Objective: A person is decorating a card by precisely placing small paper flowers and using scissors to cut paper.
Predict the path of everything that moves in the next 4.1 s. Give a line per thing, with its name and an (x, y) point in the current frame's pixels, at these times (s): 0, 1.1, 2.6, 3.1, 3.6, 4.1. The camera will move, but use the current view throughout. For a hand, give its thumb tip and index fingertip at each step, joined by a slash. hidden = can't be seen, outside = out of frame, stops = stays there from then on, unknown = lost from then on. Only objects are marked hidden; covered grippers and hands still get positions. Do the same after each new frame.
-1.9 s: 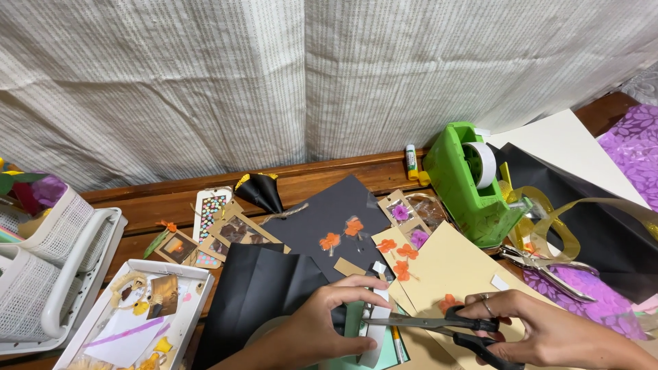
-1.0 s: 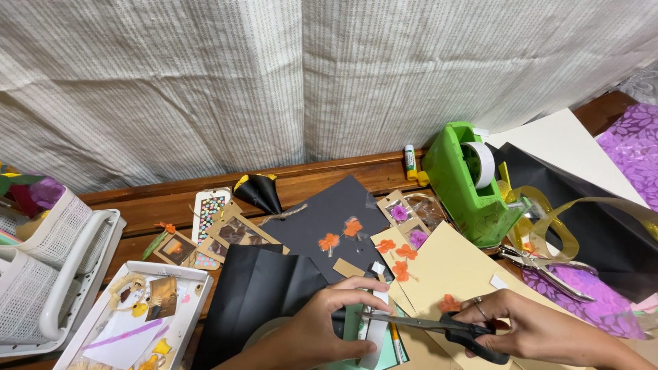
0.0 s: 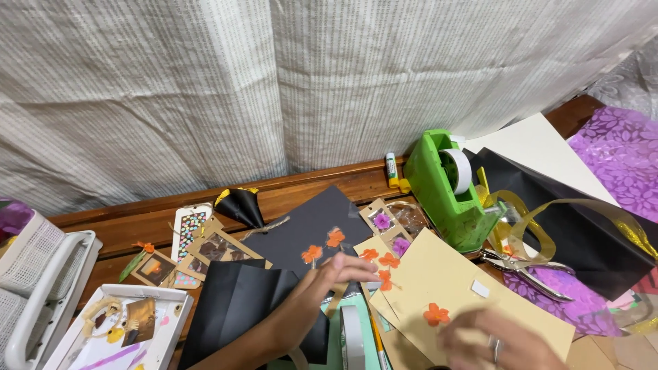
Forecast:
narrow cream card with orange flowers: (382, 277) (378, 269) (382, 238) (374, 228) (375, 235) (377, 235)
small piece of white tape: hidden hidden (409, 180) (407, 237) stops
left hand: (338, 254)/(376, 270) (382, 234)/(397, 293) (378, 258)/(377, 240) (374, 234)/(385, 222) (377, 245)/(381, 227) (381, 247)/(380, 248)
right hand: (464, 353)/(439, 339) (391, 296)/(401, 299) (385, 233)/(408, 182) (416, 240)/(412, 242) (415, 237)/(415, 238) (416, 237)/(416, 237)

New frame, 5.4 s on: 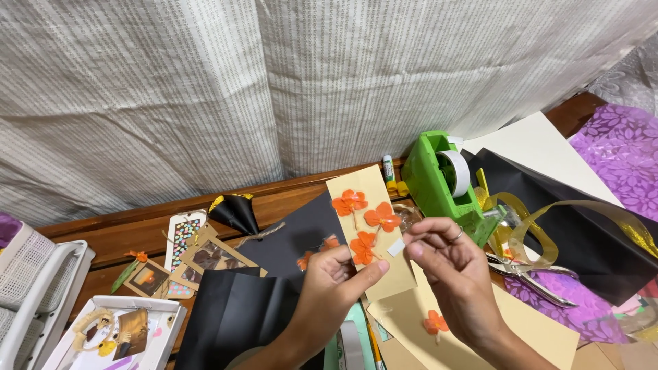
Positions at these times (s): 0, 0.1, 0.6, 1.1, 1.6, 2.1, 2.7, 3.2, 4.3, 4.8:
narrow cream card with orange flowers: (371, 233) (371, 234) (368, 241) (368, 240) (364, 243) (356, 232) (385, 239) (372, 238) (374, 251) (357, 265)
small piece of white tape: (396, 247) (396, 248) (393, 254) (389, 250) (385, 246) (381, 241) (388, 244) (394, 246) (407, 261) hidden
left hand: (388, 263)/(396, 255) (390, 267)/(398, 257) (387, 262)/(396, 261) (385, 267)/(395, 268) (381, 270)/(370, 287) (374, 259)/(379, 269) (389, 268)/(390, 279) (383, 267)/(358, 293) (382, 280)/(362, 301) (372, 294)/(371, 265)
right hand: (412, 254)/(413, 232) (405, 254)/(414, 234) (400, 263)/(408, 242) (394, 257)/(391, 245) (388, 266)/(385, 249) (389, 262)/(386, 245) (391, 255)/(405, 257) (404, 255)/(408, 254) (410, 263)/(414, 258) (450, 309)/(429, 298)

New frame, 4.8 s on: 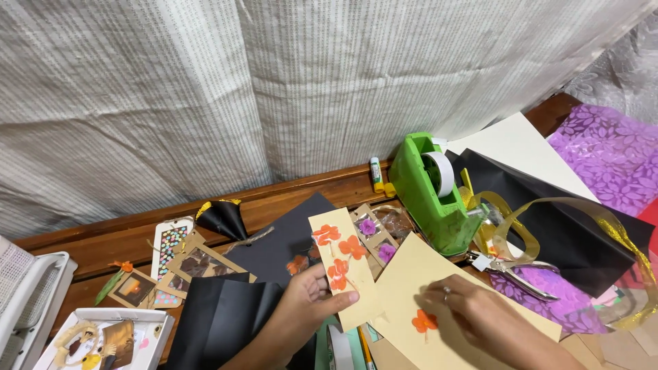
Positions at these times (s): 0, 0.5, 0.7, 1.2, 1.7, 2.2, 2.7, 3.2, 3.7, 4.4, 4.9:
narrow cream card with orange flowers: (345, 268) (357, 276) (363, 279) (374, 272) (376, 271) (377, 269) (370, 273) (369, 275) (364, 274) (365, 275) (377, 262)
orange paper flower with stem: (424, 322) (426, 331) (429, 324) (414, 314) (404, 295) (395, 289) (390, 289) (394, 293) (387, 295) (389, 298) (389, 287)
left hand: (361, 297)/(359, 268) (366, 312)/(369, 275) (369, 317)/(372, 275) (380, 310)/(355, 242) (385, 313)/(360, 262) (392, 315)/(380, 275) (389, 315)/(379, 281) (382, 314)/(383, 287) (391, 299)/(394, 283) (388, 294)/(402, 285) (373, 290)/(387, 255)
right hand: (439, 308)/(417, 298) (425, 342)/(425, 322) (425, 336)/(425, 315) (430, 315)/(411, 308) (423, 306)/(429, 289) (412, 304)/(421, 289) (409, 307)/(419, 290) (408, 308)/(419, 293) (400, 317)/(410, 295) (397, 303)/(393, 311) (403, 294)/(400, 295)

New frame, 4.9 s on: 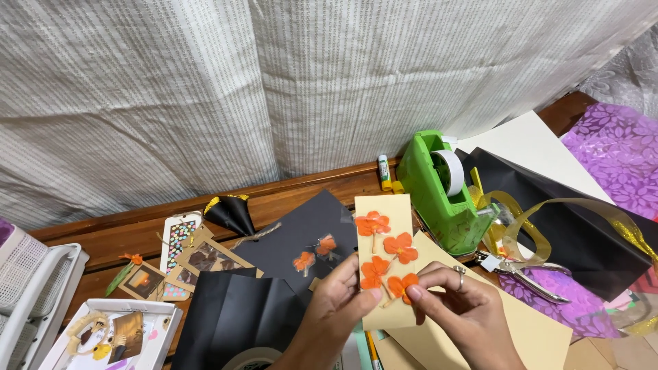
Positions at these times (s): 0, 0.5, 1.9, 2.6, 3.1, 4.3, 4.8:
narrow cream card with orange flowers: (387, 261) (393, 263) (399, 265) (393, 270) (399, 276) (386, 258) (379, 263)
orange paper flower with stem: (402, 287) (405, 284) (413, 288) (407, 289) (409, 294) (416, 336) (421, 335)
left hand: (383, 289)/(397, 254) (383, 286)/(372, 307) (390, 296)/(400, 290) (395, 283)/(364, 313) (399, 278)/(366, 309) (395, 266)/(404, 255) (389, 269)/(398, 258)
right hand: (412, 293)/(410, 295) (413, 289)/(424, 285) (421, 290)/(428, 281) (411, 290)/(415, 291) (411, 297)/(421, 297) (418, 339)/(434, 344) (410, 329)/(428, 333)

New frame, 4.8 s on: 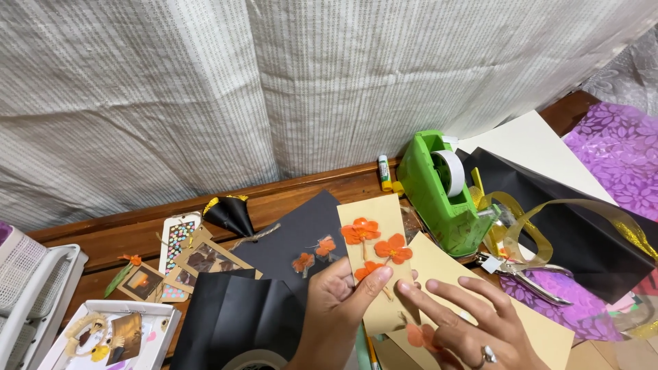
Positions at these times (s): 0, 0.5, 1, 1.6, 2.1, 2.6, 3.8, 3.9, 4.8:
narrow cream card with orange flowers: (378, 264) (384, 263) (374, 258) (365, 263) (380, 277) (399, 269) stops
orange paper flower with stem: (421, 336) (431, 337) (416, 310) (405, 303) (413, 297) (418, 290) (416, 292) (418, 292) (420, 288)
left hand: (388, 270)/(397, 259) (394, 271)/(406, 262) (387, 265)/(391, 243) (378, 291)/(406, 268) (374, 301)/(381, 281) (394, 280)/(400, 252) (391, 289)/(401, 249) (390, 289)/(399, 250) (417, 296)/(403, 252)
right hand: (409, 330)/(427, 334) (442, 330)/(461, 361) (430, 314)/(426, 312) (417, 308)/(417, 303) (425, 301)/(426, 293) (430, 297)/(434, 286) stops

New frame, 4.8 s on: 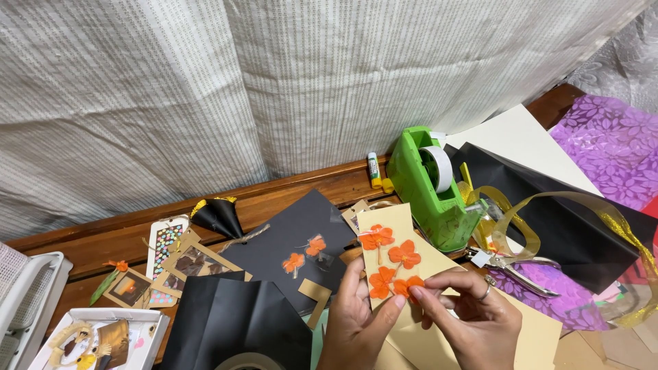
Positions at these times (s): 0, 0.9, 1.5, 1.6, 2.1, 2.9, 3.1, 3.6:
narrow cream card with orange flowers: (390, 268) (388, 268) (392, 263) (397, 265) (402, 263) (392, 260) (390, 267) (373, 273)
orange paper flower with stem: (408, 287) (403, 290) (404, 285) (406, 287) (409, 288) (404, 280) (403, 284) (395, 293)
left hand: (404, 296)/(390, 251) (397, 291)/(389, 253) (387, 283)/(390, 245) (384, 284)/(392, 247) (391, 290)/(386, 253) (396, 268)/(392, 286) (393, 275)/(388, 295) (396, 296)/(396, 284)
right hand: (414, 295)/(424, 285) (415, 289)/(416, 286) (416, 287)/(412, 277) (409, 291)/(417, 281) (410, 285)/(412, 288) (418, 275)/(415, 295) (401, 293)/(404, 300) (402, 304)/(395, 302)

